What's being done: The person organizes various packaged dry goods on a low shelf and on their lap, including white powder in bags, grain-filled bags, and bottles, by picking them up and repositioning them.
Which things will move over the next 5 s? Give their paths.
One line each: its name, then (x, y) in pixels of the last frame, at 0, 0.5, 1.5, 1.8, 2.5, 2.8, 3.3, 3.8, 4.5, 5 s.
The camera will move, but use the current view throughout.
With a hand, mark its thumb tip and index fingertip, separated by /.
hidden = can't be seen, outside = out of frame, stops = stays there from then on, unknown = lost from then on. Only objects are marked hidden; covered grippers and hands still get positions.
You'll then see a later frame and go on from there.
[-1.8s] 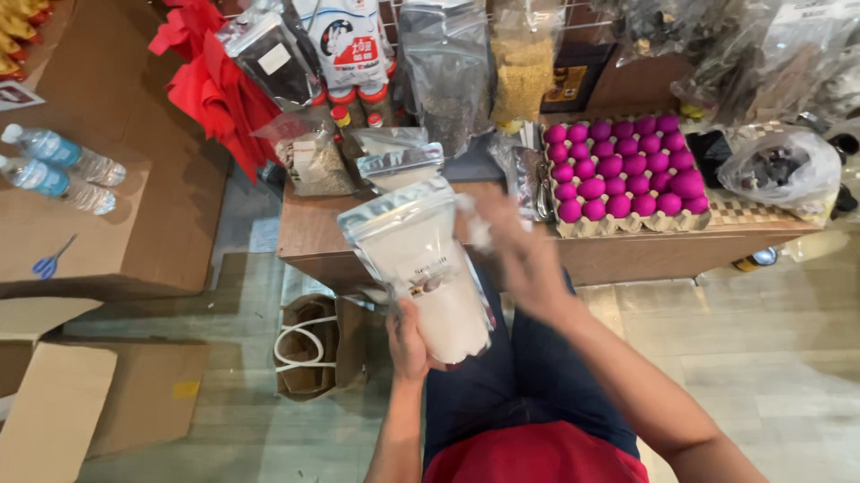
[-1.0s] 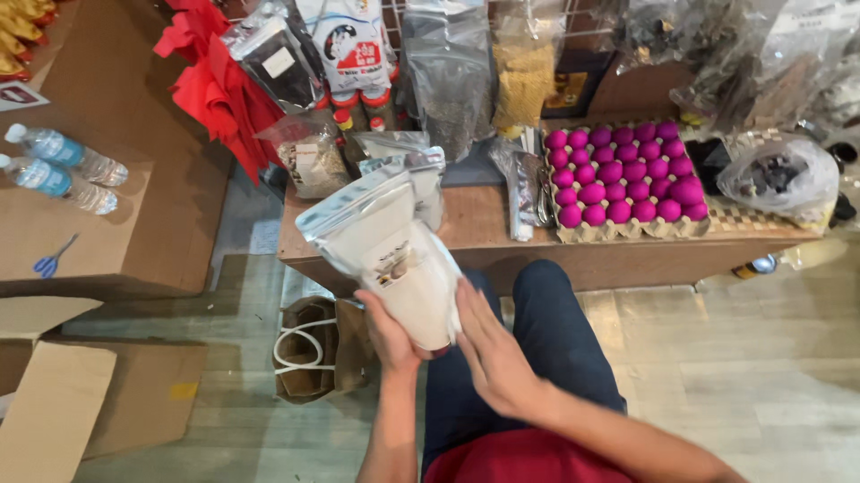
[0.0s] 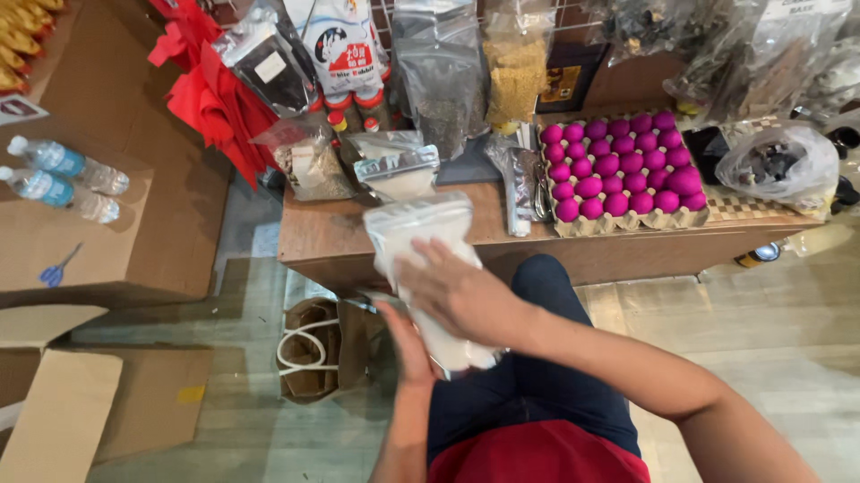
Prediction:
sea salt pouch: (433, 282) (408, 271) (397, 279) (377, 273) (447, 308) (465, 320) (499, 349) (464, 327) (437, 306) (435, 311)
crumpled white tissue: (407, 262) (433, 250) (440, 255) (437, 333) (483, 267) (496, 265) (515, 263) (507, 303) (448, 340) (408, 300)
left hand: (380, 291)/(420, 269) (375, 286)/(387, 261) (406, 292)/(389, 280) (370, 293)/(358, 280) (442, 339)/(431, 305) (458, 350)/(450, 315) (473, 378)/(480, 332) (439, 343)/(455, 321) (401, 318)/(463, 300) (402, 321)/(437, 300)
right hand: (414, 309)/(398, 287) (437, 296)/(414, 266) (448, 301)/(436, 265) (451, 353)/(430, 332) (485, 273)/(474, 261) (508, 277)/(503, 262) (520, 289)/(506, 275) (510, 310)/(506, 306) (461, 385)/(436, 347) (428, 353)/(404, 311)

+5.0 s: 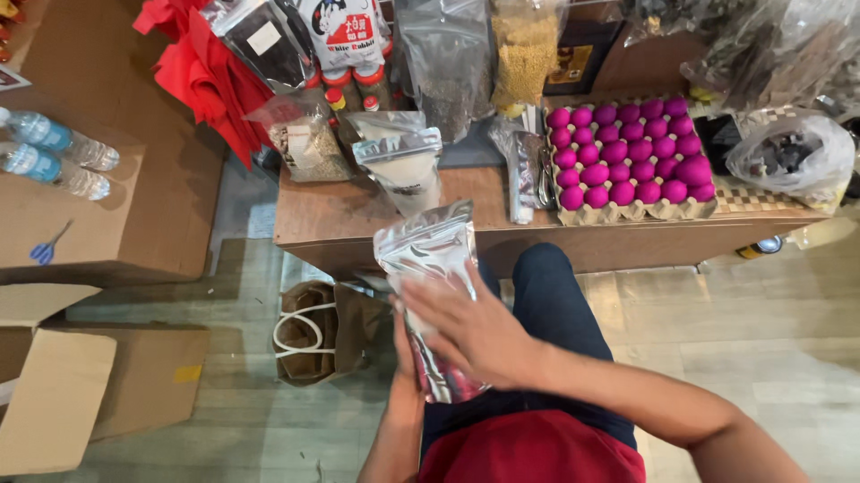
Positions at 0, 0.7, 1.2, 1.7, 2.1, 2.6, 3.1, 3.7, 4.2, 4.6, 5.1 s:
sea salt pouch: (437, 302) (416, 308) (395, 305) (410, 295) (317, 213) (324, 158) (319, 163) (280, 167) (271, 162) stops
sea salt pouch: (403, 170) (403, 170) (403, 170) (403, 170) (403, 170) (403, 170) (403, 170) (403, 170) (412, 175) (355, 200) (275, 209)
crumpled white tissue: (410, 293) (441, 252) (465, 285) (483, 308) (495, 324) (495, 314) stops
left hand: (403, 312)/(438, 291) (372, 313)/(424, 275) (360, 320)/(406, 285) (406, 319)/(385, 292) (335, 234)/(304, 228) (327, 176)/(317, 158) (304, 167)/(299, 152) (248, 167)/(242, 157) (389, 160)/(383, 139) (334, 179)/(326, 187) (239, 192)/(233, 193)
right hand: (430, 348)/(406, 304) (447, 311)/(434, 268) (432, 407)/(441, 306) (466, 366)/(455, 313) (496, 325)/(483, 316) stops

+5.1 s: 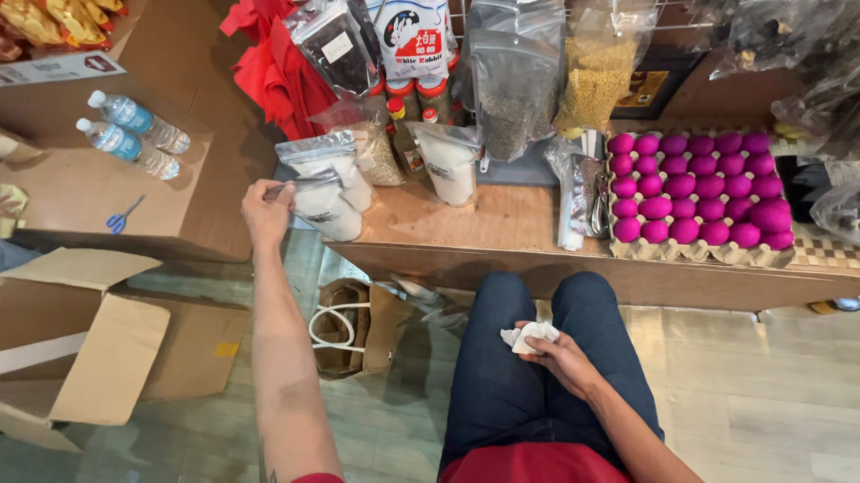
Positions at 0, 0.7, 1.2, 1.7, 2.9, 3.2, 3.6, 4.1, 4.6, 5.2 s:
sea salt pouch: (447, 162) (447, 162) (431, 171) (401, 170) (422, 165) stops
glass bottle with red and white cap: (433, 117) (433, 117) (433, 117) (433, 117) (546, 190) (561, 187) stops
glass bottle with red cap and yellow neck: (404, 138) (404, 138) (404, 138) (404, 138) (404, 138) (404, 138) (404, 138) (429, 152) (466, 181) (522, 177)
left hand: (294, 189)/(288, 189) (391, 164)/(395, 131) (413, 156)/(410, 162) (381, 151)/(380, 143) (535, 179)/(530, 169) (565, 175)/(559, 161) (429, 112)/(420, 109) (423, 104)/(420, 102) (462, 161)/(453, 156) (521, 170)/(502, 149)

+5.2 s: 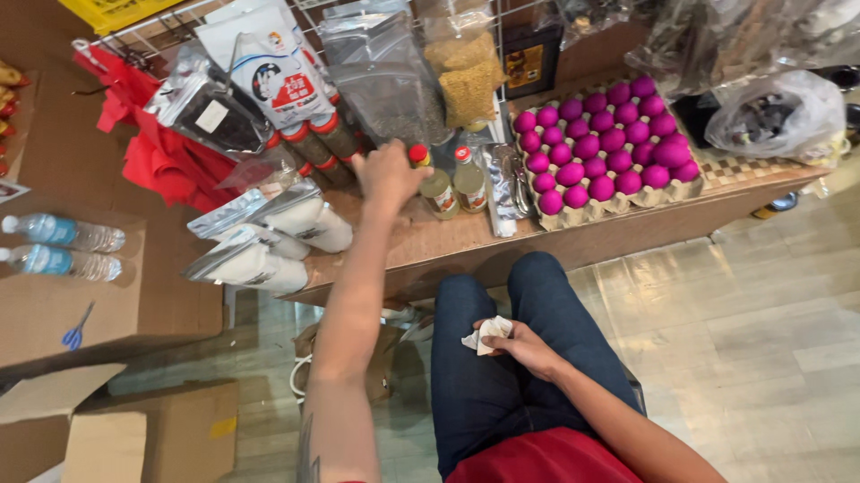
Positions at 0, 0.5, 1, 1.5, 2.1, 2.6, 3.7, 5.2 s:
sea salt pouch: (308, 217) (314, 218) (335, 184) (334, 175) (321, 179) stops
crumpled white tissue: (488, 335) (486, 336) (487, 332) (489, 332) (488, 335) (498, 309) (495, 296) (481, 291)
left hand: (424, 178)/(402, 163) (301, 200)/(294, 199) (327, 168)/(322, 166) (314, 154)/(303, 152) (336, 197)/(309, 192) (439, 312)/(449, 311) (501, 355)/(496, 310) (394, 356)/(400, 362)
right hand: (476, 345)/(471, 331) (478, 345)/(473, 334) (479, 340)/(476, 335) (479, 340)/(474, 331) (483, 342)/(473, 333) (497, 313)/(492, 298) (495, 298)/(488, 302) (493, 289)/(485, 282)

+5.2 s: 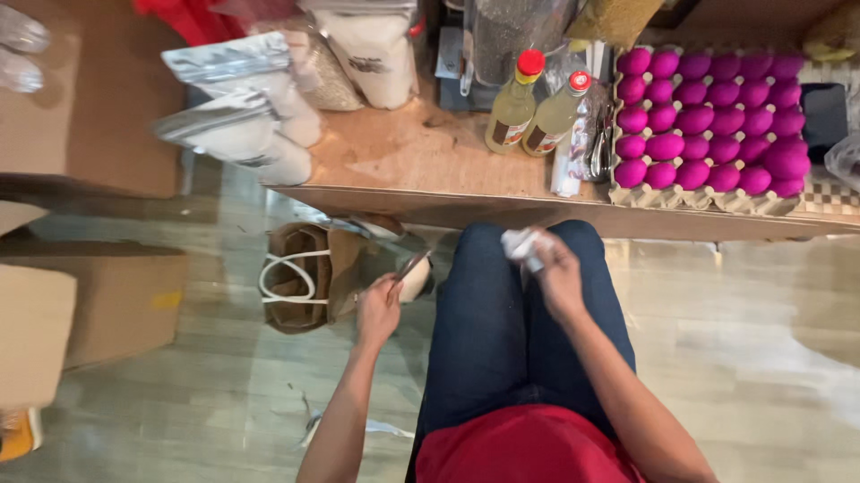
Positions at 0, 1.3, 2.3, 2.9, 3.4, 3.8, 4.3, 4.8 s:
crumpled white tissue: (523, 247) (624, 364) (646, 377) (579, 385) (520, 393) (501, 472) (515, 387) (533, 368)
sea salt pouch: (413, 276) (511, 322) (499, 356) (464, 360) (441, 342) (433, 333) (502, 366) (481, 336)
left hand: (404, 288)/(407, 294) (530, 405)/(508, 363) (517, 467)/(503, 411) (446, 452)/(470, 394) (391, 413)/(440, 363) (389, 427)/(427, 361) (458, 415)/(500, 395) (413, 394)/(475, 353)
right hand: (538, 249)/(530, 238) (611, 401)/(629, 358) (641, 403)/(639, 365) (509, 458)/(485, 424) (513, 442)/(502, 414) outside/(490, 460) (483, 474)/(494, 397) (483, 447)/(489, 390)

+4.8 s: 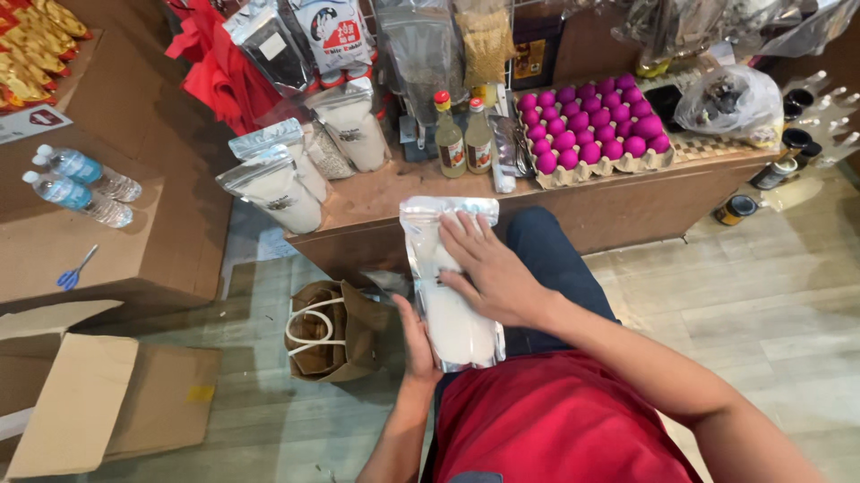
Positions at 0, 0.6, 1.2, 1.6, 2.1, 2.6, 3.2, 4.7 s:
crumpled white tissue: (470, 247) (495, 264) (471, 247) (496, 251) (492, 254) (491, 256) (485, 260) (550, 267)
sea salt pouch: (453, 284) (440, 272) (420, 243) (365, 170) (349, 150) stops
sea salt pouch: hidden hidden hidden hidden hidden hidden (390, 269) (498, 251)
left hand: (395, 299)/(444, 282) (443, 295)/(427, 275) (392, 208)/(389, 202) (347, 152)/(355, 149) (325, 128)/(325, 124) (378, 251)/(375, 242) (393, 274)/(399, 285) (487, 256)/(506, 250)
right hand: (441, 296)/(433, 247) (474, 285)/(469, 282) (450, 265)/(453, 250) (500, 250)/(490, 247) (492, 256)/(493, 260) (494, 258)/(492, 254) (487, 259)/(484, 259) (529, 276)/(531, 264)

